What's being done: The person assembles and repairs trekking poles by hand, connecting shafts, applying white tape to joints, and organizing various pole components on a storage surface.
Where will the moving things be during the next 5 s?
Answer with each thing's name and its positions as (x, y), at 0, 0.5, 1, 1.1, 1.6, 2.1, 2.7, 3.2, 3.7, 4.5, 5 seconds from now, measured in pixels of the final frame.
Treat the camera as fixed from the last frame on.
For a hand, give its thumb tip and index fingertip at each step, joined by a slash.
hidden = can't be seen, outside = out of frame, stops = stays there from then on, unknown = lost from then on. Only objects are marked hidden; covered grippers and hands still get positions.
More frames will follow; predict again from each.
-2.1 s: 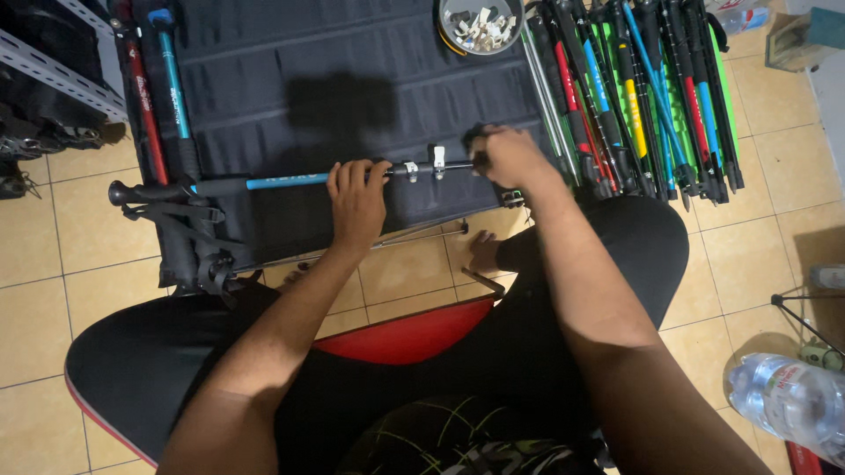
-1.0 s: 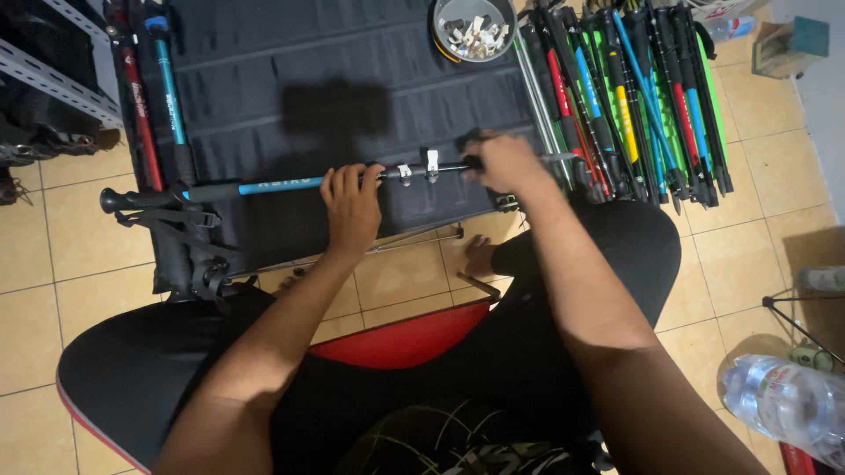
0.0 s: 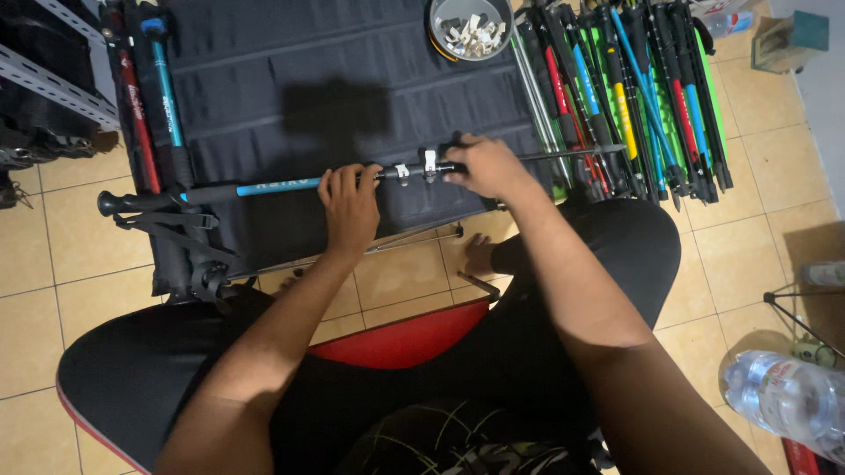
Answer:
thin black pole shaft: (491, 162) (511, 159) (526, 157) (529, 159) (531, 160) (537, 158) (519, 145) (426, 138) (416, 87) (440, 104) (441, 98)
left hand: (374, 182)/(378, 170) (373, 180)/(378, 169) (375, 181)/(380, 170) (377, 183)/(381, 172) (377, 184)/(382, 172) (370, 182)/(376, 172) (388, 178)/(386, 145) (278, 136)/(271, 121) (389, 188)/(381, 167) (375, 183)/(382, 167) (374, 183)/(381, 169)
right hand: (449, 179)/(444, 161) (452, 174)/(444, 166) (458, 171)/(454, 165) (460, 173)/(461, 163) (460, 176)/(465, 161) (476, 166)/(485, 155) (433, 174)/(420, 167) (466, 151)/(470, 143) (451, 139)/(459, 137) (451, 161)/(459, 137) (437, 159)/(437, 151)

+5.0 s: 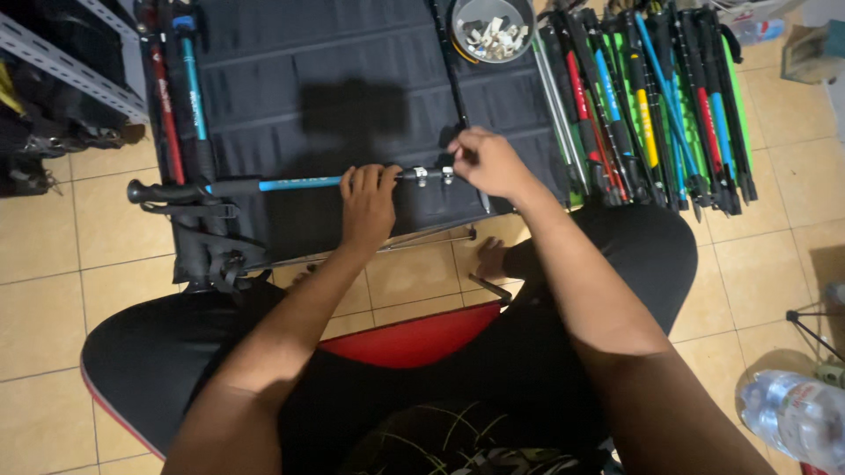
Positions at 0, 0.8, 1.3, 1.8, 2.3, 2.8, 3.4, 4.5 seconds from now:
small white lock lever: (448, 172) (446, 162) (451, 136) stops
left hand: (390, 183)/(398, 169) (418, 198)/(428, 166) (429, 165)/(438, 151) (435, 159)/(439, 143) (434, 159)/(439, 144) (432, 159)/(439, 145) (433, 159)/(440, 142) (434, 158)/(442, 137)
right hand: (454, 161)/(454, 153) (452, 189)/(455, 193) (456, 159)/(452, 170) (451, 147)/(446, 161) (456, 153)/(449, 162) (452, 155)/(452, 161) (453, 152)/(449, 167) (451, 159)/(453, 161)

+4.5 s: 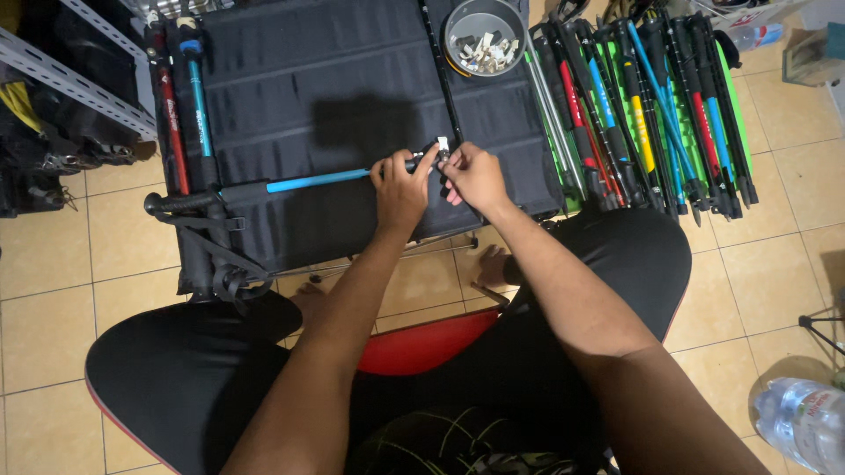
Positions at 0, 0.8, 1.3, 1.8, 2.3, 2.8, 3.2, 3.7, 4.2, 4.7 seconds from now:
right hand: (444, 168)/(446, 170) (442, 168)/(446, 173) (442, 166)/(445, 174) (444, 168)/(447, 176) (442, 171)/(453, 157) (444, 166)/(455, 152) (443, 167)/(453, 152) (439, 174)/(453, 149) stops

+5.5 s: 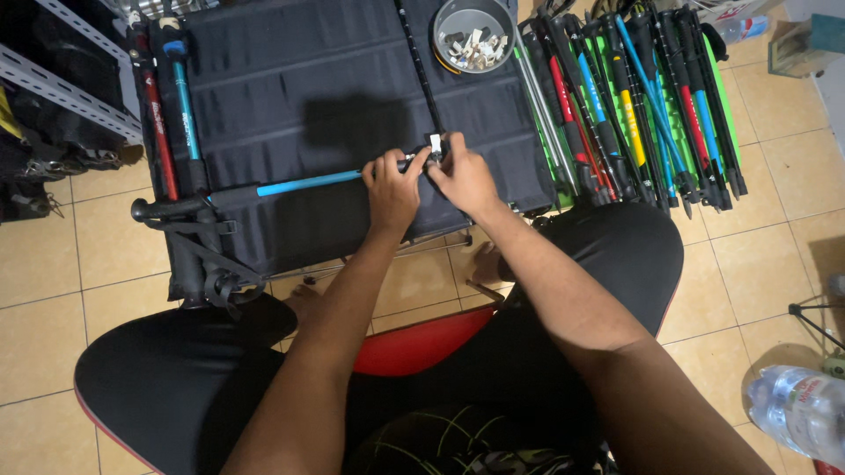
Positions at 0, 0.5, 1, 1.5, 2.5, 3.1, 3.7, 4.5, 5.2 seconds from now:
right hand: (431, 167)/(443, 142) (432, 171)/(439, 143) (430, 169)/(442, 144) (436, 166)/(445, 144) (434, 167)/(444, 143) (433, 168)/(446, 145) (429, 171)/(444, 145) (433, 173)/(444, 143) (440, 185)/(439, 175)

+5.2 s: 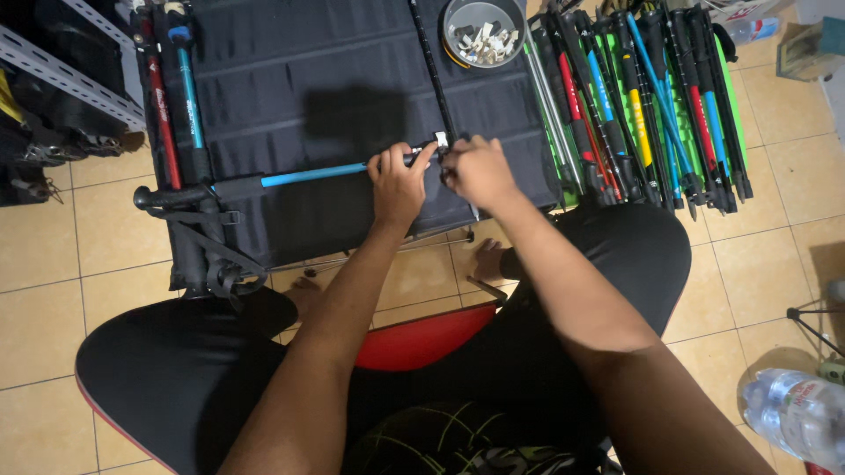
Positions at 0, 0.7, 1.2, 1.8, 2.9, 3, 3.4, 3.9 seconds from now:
blue trekking pole with black grip: (294, 177) (294, 175) (295, 177) (293, 175) (293, 177) (293, 177) (296, 179) (317, 200)
small white lock lever: (441, 140) (441, 140) (443, 140) (446, 93) hidden hidden hidden hidden
left hand: (426, 163)/(433, 148) (421, 162)/(434, 144) (425, 161)/(434, 146) (419, 165)/(432, 149) (425, 166)/(420, 142) (425, 166)/(422, 142) (416, 175)/(417, 146) (386, 175)/(395, 159)
right hand: (447, 180)/(446, 169) (512, 57)/(507, 52) (439, 131)/(447, 124) (442, 103)/(442, 99) (464, 147)/(460, 132) (453, 163)/(457, 134) (441, 166)/(437, 154) (458, 147)/(456, 136)

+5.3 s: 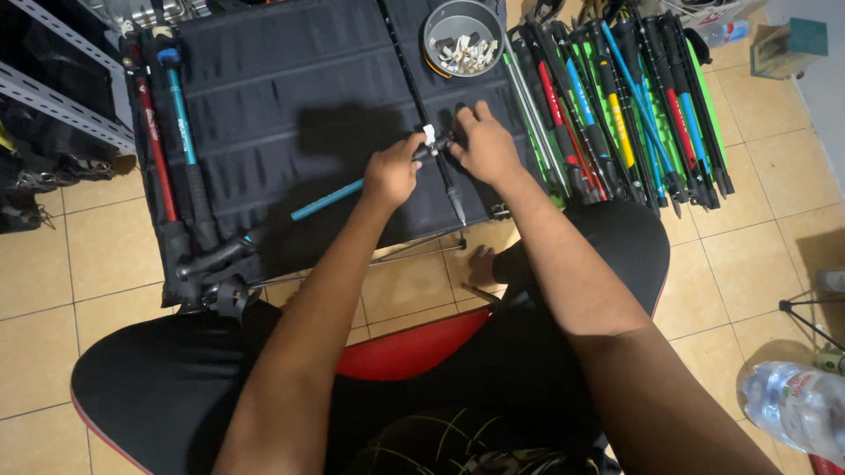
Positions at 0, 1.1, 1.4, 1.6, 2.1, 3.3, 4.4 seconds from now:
right hand: (452, 148)/(461, 124) (439, 159)/(448, 158) (439, 161)/(448, 159) (442, 154)/(450, 159) (435, 159)/(450, 158) stops

